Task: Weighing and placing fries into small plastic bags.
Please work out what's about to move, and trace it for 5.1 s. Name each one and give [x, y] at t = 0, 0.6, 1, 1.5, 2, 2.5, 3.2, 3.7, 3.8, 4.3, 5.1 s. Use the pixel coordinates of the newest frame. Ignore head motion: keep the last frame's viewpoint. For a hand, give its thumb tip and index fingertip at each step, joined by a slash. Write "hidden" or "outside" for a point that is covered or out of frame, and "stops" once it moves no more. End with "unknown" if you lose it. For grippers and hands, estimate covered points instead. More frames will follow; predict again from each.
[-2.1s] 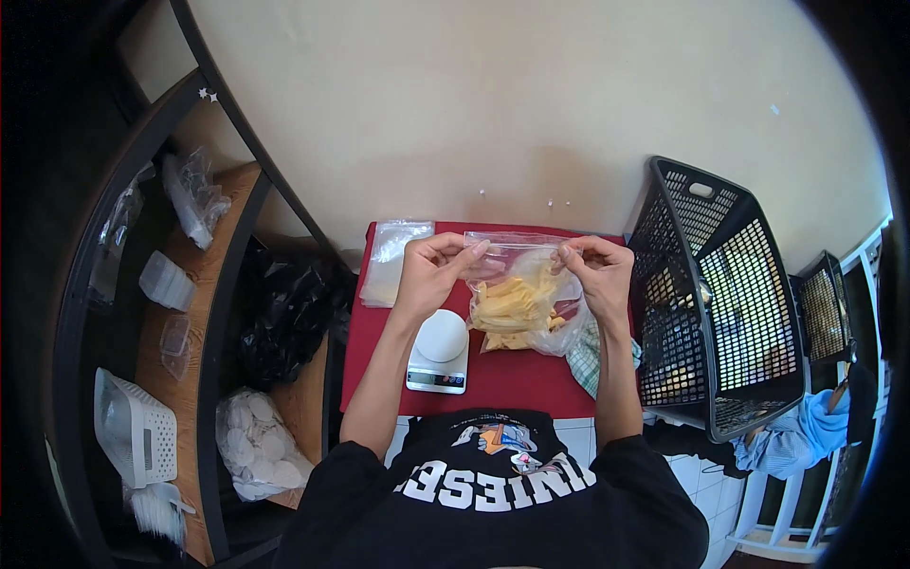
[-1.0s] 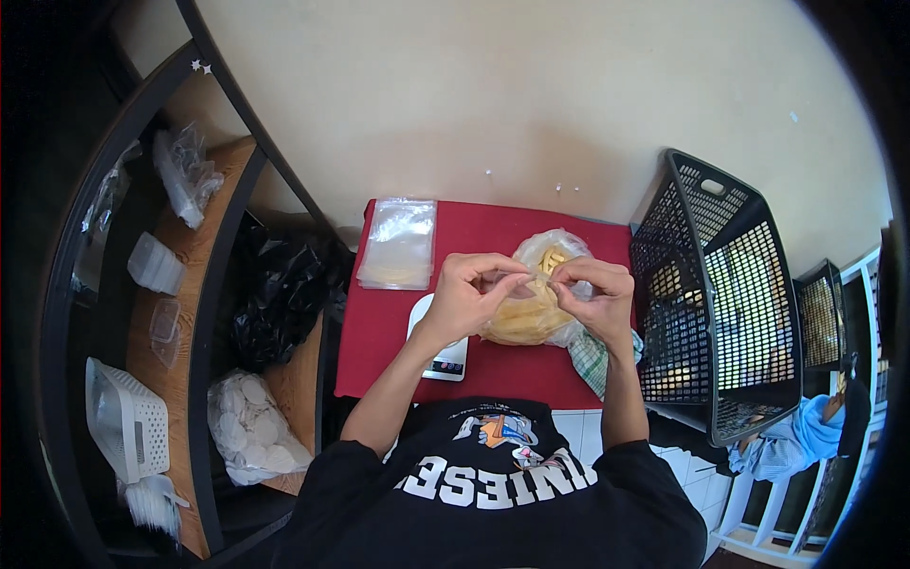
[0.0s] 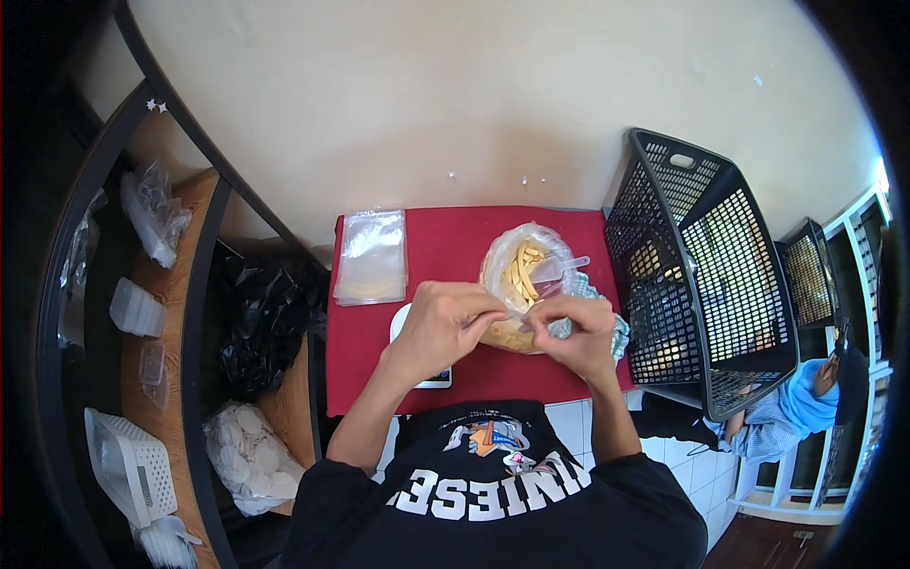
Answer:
clear zip pouch of fries: [513, 331] [513, 374] [527, 386] [575, 375] [594, 371] [544, 367] [500, 358] [490, 359] [491, 367] [480, 362] [474, 350]
left hand: [495, 321]/[498, 310] [501, 362]/[506, 355] [517, 372]/[524, 365] [534, 352]/[544, 349] [554, 351]/[557, 343] [497, 341]/[506, 341] [486, 335]/[489, 331] [481, 344]/[491, 337] [483, 346]/[494, 342] [481, 347]/[489, 338] [474, 300]/[472, 295]
right hand: [535, 322]/[536, 315] [526, 372]/[530, 359] [540, 382]/[544, 370] [592, 373]/[598, 363] [617, 361]/[618, 352] [583, 359]/[583, 352] [529, 346]/[529, 333] [516, 353]/[518, 342] [517, 354]/[520, 343] [506, 352]/[508, 343] [488, 311]/[493, 302]

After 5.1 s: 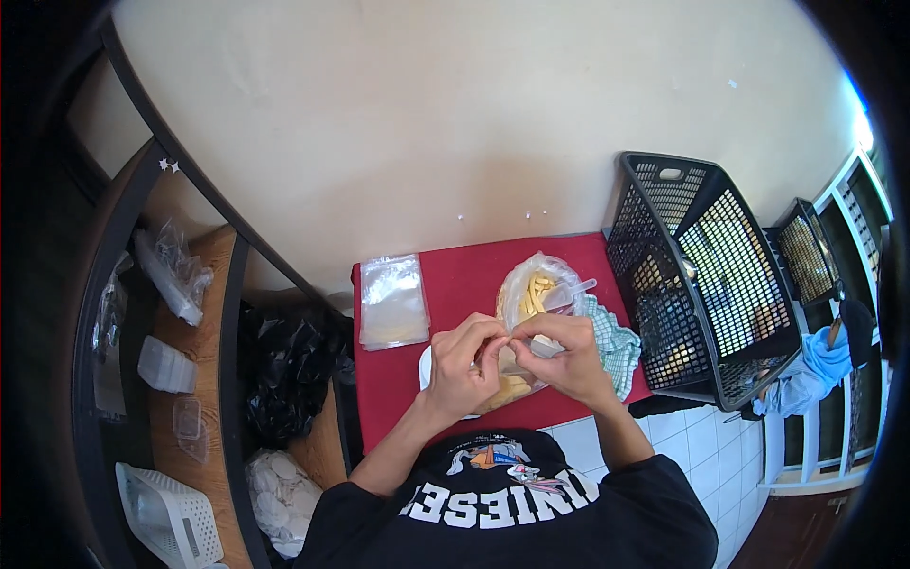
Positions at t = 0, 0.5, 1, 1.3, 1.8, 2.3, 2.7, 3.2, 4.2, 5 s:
clear zip pouch of fries: [508, 381] [495, 345] [472, 331] [487, 334] [713, 198] [680, 247] hidden hidden hidden hidden
clear plastic zip pouch: [392, 300] [392, 300] [392, 300] [392, 300] [392, 296] [409, 293] [515, 300] [486, 344] [527, 400] [472, 402]
left hand: [502, 338]/[501, 334] [486, 314]/[490, 310] [434, 297]/[436, 299] [438, 304]/[440, 304] [422, 321]/[405, 305] [423, 326]/[422, 313] [510, 370]/[517, 360] [475, 342]/[486, 332] [532, 428]/[524, 351] [483, 366]/[491, 359]
right hand: [515, 346]/[519, 338] [503, 322]/[505, 313] [535, 327]/[538, 318] [550, 321]/[553, 314] [768, 249]/[773, 239] [627, 309]/[632, 294] [521, 320]/[517, 314] [504, 360]/[499, 358] [520, 415]/[515, 376] [571, 276]/[571, 267]

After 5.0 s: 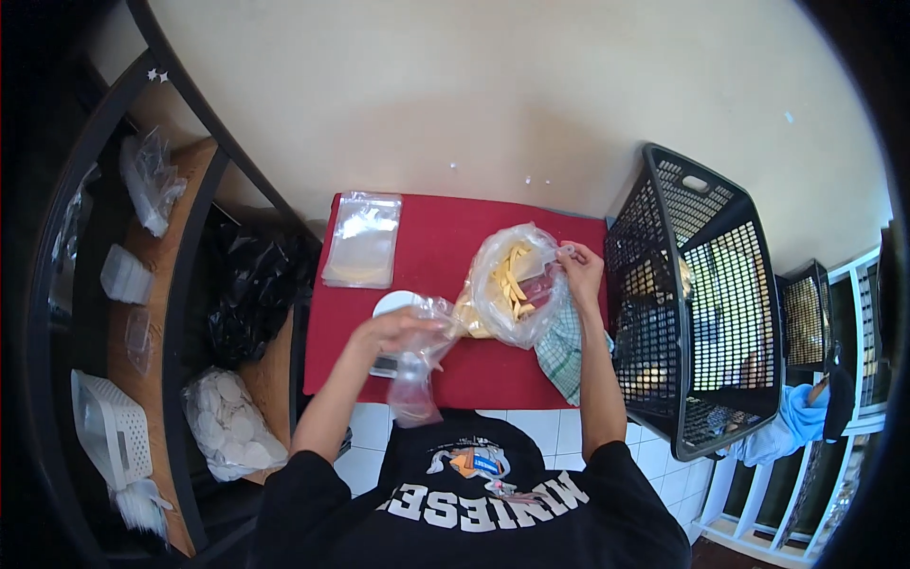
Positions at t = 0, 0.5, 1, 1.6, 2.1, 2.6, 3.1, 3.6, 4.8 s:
clear plastic zip pouch: [419, 361] [449, 323] [432, 304] [431, 310] [399, 272] [429, 260] [471, 250] [462, 253] [438, 299]
clear plastic scoop: [535, 265] [533, 279] [512, 287] [492, 277] [506, 265] [522, 231] [497, 224] [473, 202] [464, 254]
left hand: [438, 327]/[450, 321] [458, 285]/[466, 278] [458, 285]/[457, 271] [449, 284]/[452, 257] [424, 277]/[402, 228] [477, 277]/[458, 224] [512, 258]/[486, 201] [497, 255]/[476, 185] [454, 232]/[476, 227]
right hand: [557, 255]/[560, 245] [552, 254]/[547, 247] [537, 274]/[533, 272] [518, 269]/[511, 267] [547, 259]/[539, 257] [570, 222]/[562, 222] [510, 193]/[507, 191] [514, 181]/[506, 167] [495, 213]/[489, 221]

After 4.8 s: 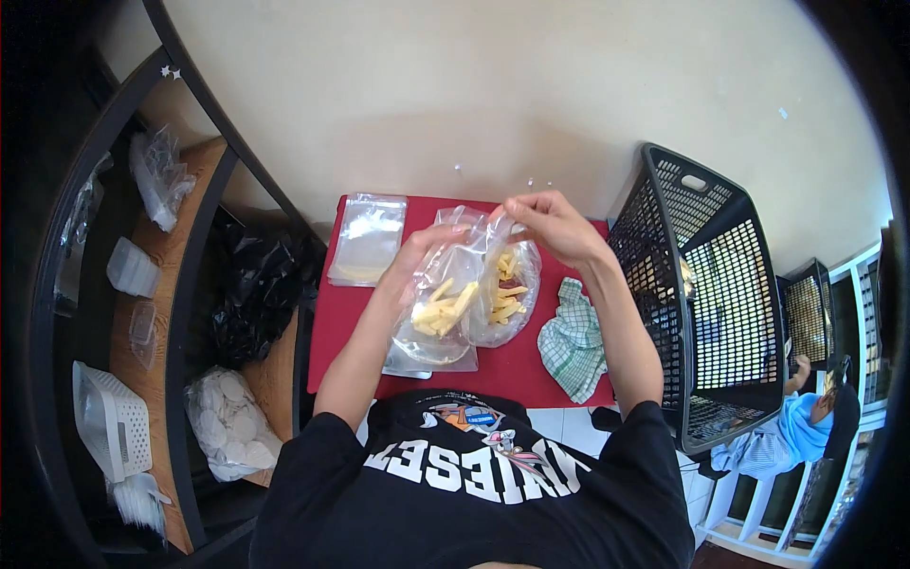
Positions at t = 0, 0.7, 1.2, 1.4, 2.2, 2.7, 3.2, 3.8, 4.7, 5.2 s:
clear plastic zip pouch: [444, 296] [481, 209] [483, 223] [502, 218] [471, 272] [393, 282] [405, 257] [420, 260] [428, 256] [412, 243]
clear plastic scoop: [469, 253] [509, 203] [519, 211] [538, 206] [490, 241] [566, 231] [528, 315] [517, 312] [478, 258] [508, 254]
left hand: [459, 230]/[481, 227] [416, 233]/[431, 229] [401, 221]/[433, 239] [432, 228]/[444, 235] [474, 307]/[516, 188] [416, 286]/[388, 240] [427, 258]/[388, 232] [439, 271]/[409, 240] [452, 280]/[417, 231] [440, 260]/[394, 219]
right hand: [500, 211]/[493, 219] [559, 173]/[552, 170] [575, 180]/[566, 186] [597, 179]/[586, 183] [526, 240]/[521, 229] [617, 232]/[614, 224] [573, 308]/[569, 309] [552, 308]/[550, 308] [489, 270]/[487, 270] [550, 274]/[547, 273]

